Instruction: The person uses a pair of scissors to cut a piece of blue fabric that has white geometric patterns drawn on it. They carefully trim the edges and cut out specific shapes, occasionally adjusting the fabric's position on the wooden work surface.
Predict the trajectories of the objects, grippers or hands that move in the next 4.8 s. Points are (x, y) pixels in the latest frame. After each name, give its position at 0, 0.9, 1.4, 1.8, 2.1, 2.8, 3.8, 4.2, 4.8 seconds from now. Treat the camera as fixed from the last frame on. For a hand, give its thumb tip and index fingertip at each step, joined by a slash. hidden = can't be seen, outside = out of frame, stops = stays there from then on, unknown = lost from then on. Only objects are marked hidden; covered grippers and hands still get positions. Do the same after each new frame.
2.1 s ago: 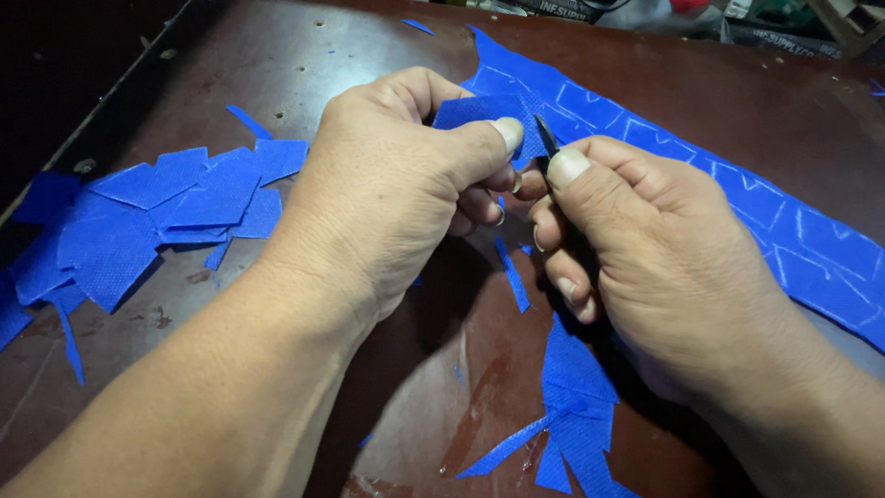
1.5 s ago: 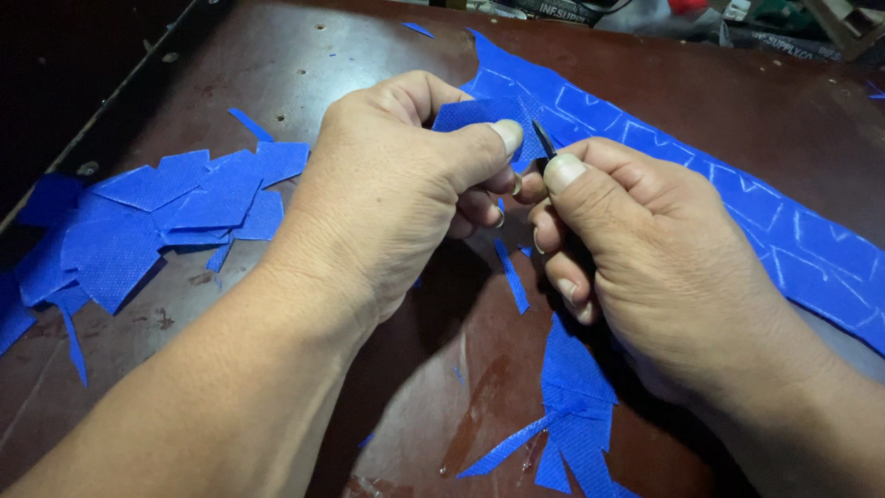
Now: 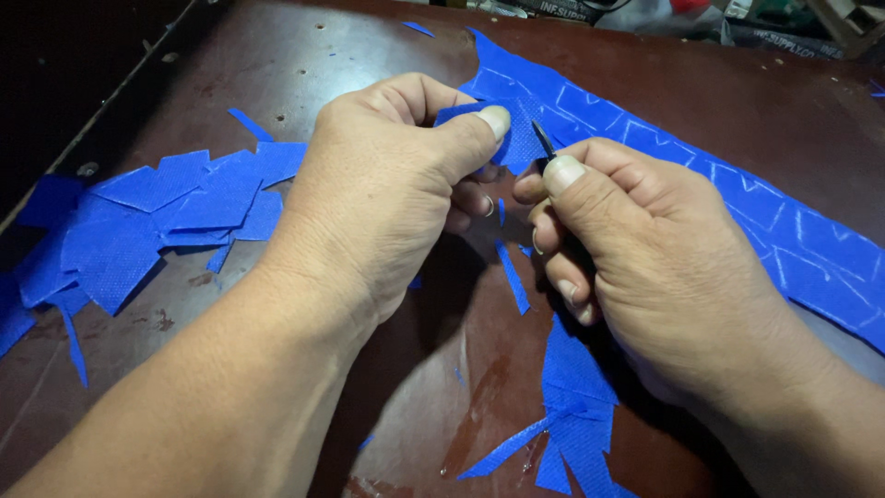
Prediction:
black thread-snip scissors: (567, 212) (569, 211) (572, 211) (573, 209) (573, 210) (574, 211) (586, 230) (585, 230) (572, 219)
small notched blue fabric piece: (491, 130) (501, 140) (506, 142) (510, 146) (510, 148) (513, 154) (467, 90) (463, 107) (474, 121)
left hand: (500, 111)/(487, 132) (518, 126)/(502, 141) (525, 143)/(500, 143) (534, 150)/(516, 145) (536, 152)/(515, 149) (536, 149)/(525, 162) (449, 56)/(449, 84) (478, 99)/(457, 96) (499, 107)/(476, 126)
right hand: (550, 156)/(516, 195) (551, 155)/(542, 206) (557, 156)/(545, 220) (555, 149)/(545, 227) (556, 151)/(546, 222) (559, 156)/(548, 206) (576, 159)/(545, 140) (580, 160)/(552, 139) (561, 151)/(513, 193)

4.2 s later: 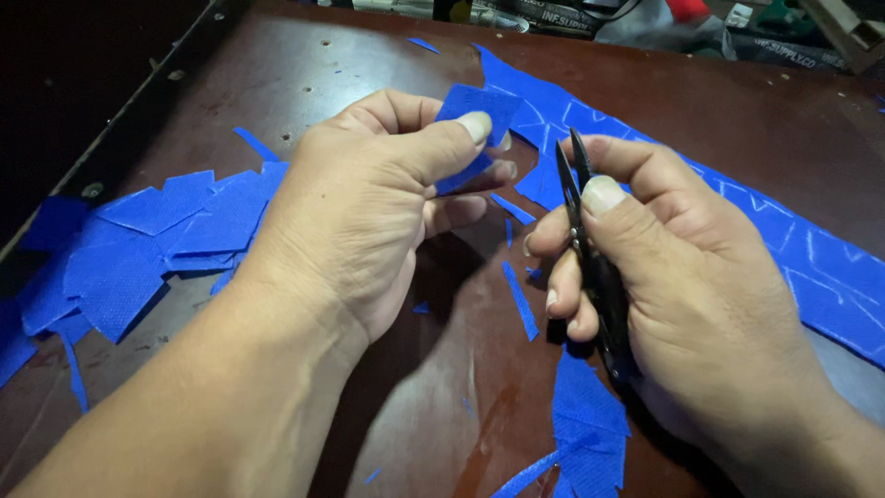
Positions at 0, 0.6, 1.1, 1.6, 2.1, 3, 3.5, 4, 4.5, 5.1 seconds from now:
black thread-snip scissors: (596, 256) (583, 244) (576, 244) (575, 244) (588, 247) (578, 228) (597, 271) (650, 236) (561, 228) (609, 213)
small notched blue fabric piece: (473, 131) (484, 146) (487, 146) (490, 148) (489, 143) (478, 132) (247, 151) (122, 231) hidden hidden
long blue fabric strip with white patterns: (716, 210) (716, 210) (716, 210) (716, 210) (716, 210) (716, 210) (716, 210) (716, 210) (712, 203) (709, 179)
pile of cut blue fabric pieces: (149, 245) (149, 245) (149, 245) (149, 245) (149, 245) (149, 245) (149, 245) (149, 245) (210, 224) (89, 252)
left hand: (488, 123)/(467, 120) (509, 132)/(486, 152) (509, 134)/(489, 152) (510, 137)/(493, 152) (502, 127)/(483, 149) (479, 101)/(460, 115) (230, 192)/(219, 121) (67, 260)/(122, 210) (277, 271)/(251, 191) (360, 186)/(291, 207)
right hand: (592, 186)/(562, 162) (572, 176)/(523, 216) (559, 177)/(519, 218) (557, 177)/(520, 223) (582, 169)/(534, 207) (563, 201)/(533, 188) (588, 202)/(540, 201) (645, 188)/(619, 155) (551, 220)/(498, 148) (589, 205)/(555, 150)

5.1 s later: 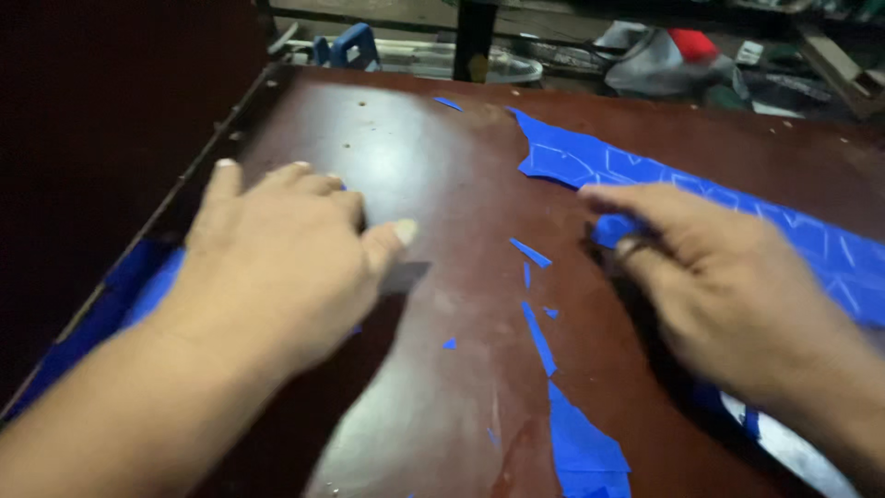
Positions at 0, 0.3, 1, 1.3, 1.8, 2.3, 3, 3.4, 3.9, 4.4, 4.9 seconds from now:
black thread-snip scissors: (633, 252) (685, 240) (883, 197) hidden hidden hidden (743, 327) (784, 208) (805, 189) (766, 286) (797, 282)
long blue fabric strip with white patterns: (726, 221) (758, 210) (771, 233) (698, 335) (623, 284) (671, 222) (639, 302) (725, 180) (759, 160) (671, 247) (682, 280)
left hand: (409, 226)/(345, 242) (536, 314)/(495, 296) (587, 331)/(516, 219) (428, 209)/(425, 172) (415, 257)/(412, 180) (550, 260)/(473, 186) (566, 378)/(490, 281) (563, 375)/(489, 242) (578, 384)/(501, 257) (690, 474)/(643, 395) (605, 321)/(542, 266)
right hand: (615, 244)/(583, 195) (682, 241)/(645, 202) (825, 213)/(804, 220) (523, 290)/(524, 283) (629, 352)/(544, 301) (699, 268)/(660, 236) (709, 328)/(654, 265) (760, 212)/(769, 183) (782, 189)/(803, 202) (740, 275)/(702, 239) (779, 273)/(744, 225)

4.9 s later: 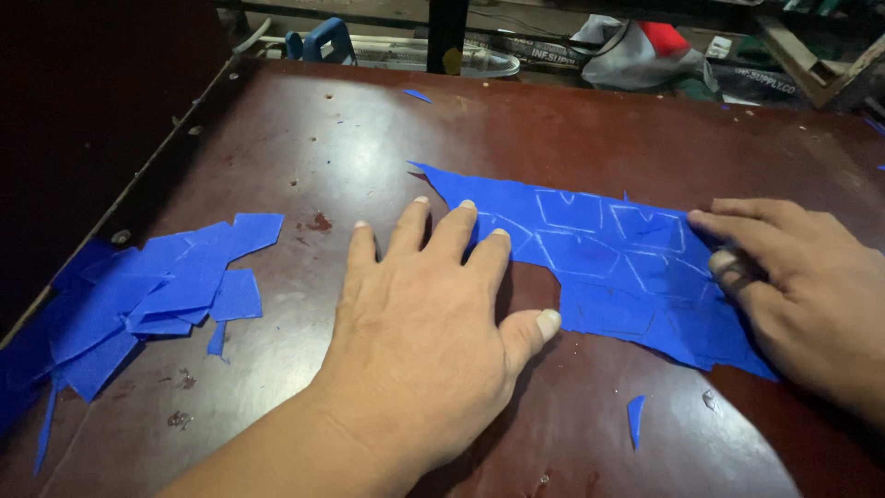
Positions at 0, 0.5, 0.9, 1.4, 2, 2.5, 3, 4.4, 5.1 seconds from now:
black thread-snip scissors: (741, 267) (732, 269) (718, 271) (681, 307) (682, 302) (694, 299) (697, 297) (590, 354) (704, 306)
long blue fabric strip with white patterns: (636, 270) (645, 276) (643, 274) (611, 241) (604, 240) (610, 234) (611, 236) (589, 211) (559, 202)
left hand: (553, 315)/(494, 264) (506, 234)/(463, 208) (440, 243)/(458, 222) (414, 232)/(420, 245) (402, 192)/(386, 181) (407, 165)/(410, 185) (487, 233)/(434, 245) (485, 200)/(443, 207) (440, 192)/(424, 193)
right hand: (724, 259)/(692, 214) (709, 253)/(665, 225) (689, 253)/(649, 216) (660, 291)/(616, 259) (661, 286)/(624, 252) (676, 286)/(643, 234) (674, 282)/(649, 231) (575, 261)/(503, 281) (708, 226)/(640, 245)

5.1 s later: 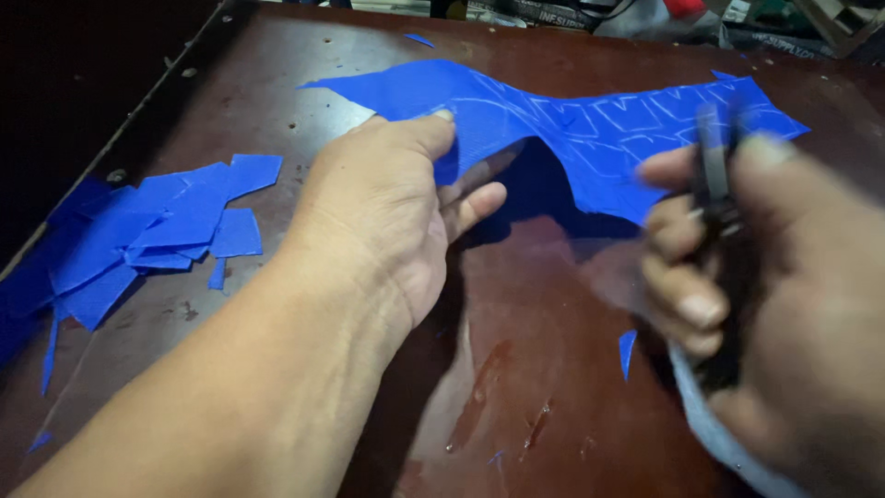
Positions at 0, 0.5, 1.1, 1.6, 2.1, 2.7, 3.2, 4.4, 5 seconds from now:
black thread-snip scissors: (722, 235) (647, 197) (663, 215) (632, 313) (637, 286) (640, 277) (634, 283) (649, 279) (653, 280)
long blue fabric strip with white patterns: (574, 131) (601, 137) (575, 144) (553, 133) (556, 129) (554, 133) (550, 137) (569, 138) (572, 142)
left hand: (449, 122)/(433, 122) (573, 107)/(574, 157) (487, 214)/(515, 220) (526, 142)/(503, 141) (549, 150)/(541, 142) (533, 119)/(504, 138) (523, 117)/(530, 140) (557, 149)/(520, 175) (559, 148)/(530, 172)
right hand: (732, 148)/(657, 176) (604, 187)/(634, 239) (664, 187)/(609, 186) (619, 220)/(539, 256) (630, 197)/(558, 223) (629, 183)/(562, 221) (606, 198)/(576, 243) (636, 195)/(584, 226) (641, 195)/(593, 224)

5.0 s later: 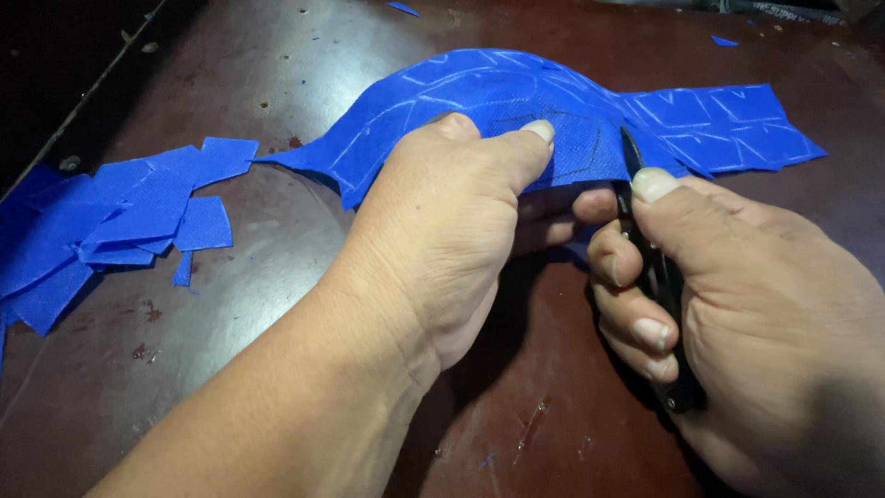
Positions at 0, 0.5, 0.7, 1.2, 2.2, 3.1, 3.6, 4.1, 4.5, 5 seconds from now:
black thread-snip scissors: (655, 266) (654, 268) (652, 270) (651, 271) (657, 273) (659, 276) (660, 306) (741, 218) (656, 216) (642, 197)
long blue fabric strip with white patterns: (567, 113) (566, 114) (566, 111) (566, 126) (572, 123) (579, 113) (591, 126) (598, 165) (579, 179) (561, 155)
left hand: (552, 121)/(520, 149) (560, 128)/(528, 151) (566, 111)/(518, 150) (580, 129)/(524, 152) (597, 140)/(533, 159) (584, 138)/(557, 150) (559, 145)/(521, 152) (525, 217)/(556, 223) (498, 205)/(528, 190) (495, 133)/(513, 124)
right hand: (643, 173)/(590, 206) (633, 178)/(591, 206) (629, 185)/(582, 219) (632, 175)/(615, 273) (635, 182)/(626, 267) (631, 182)/(621, 249) (654, 202)/(604, 267) (710, 119)/(644, 165) (628, 142)/(599, 176) (618, 108)/(583, 158)

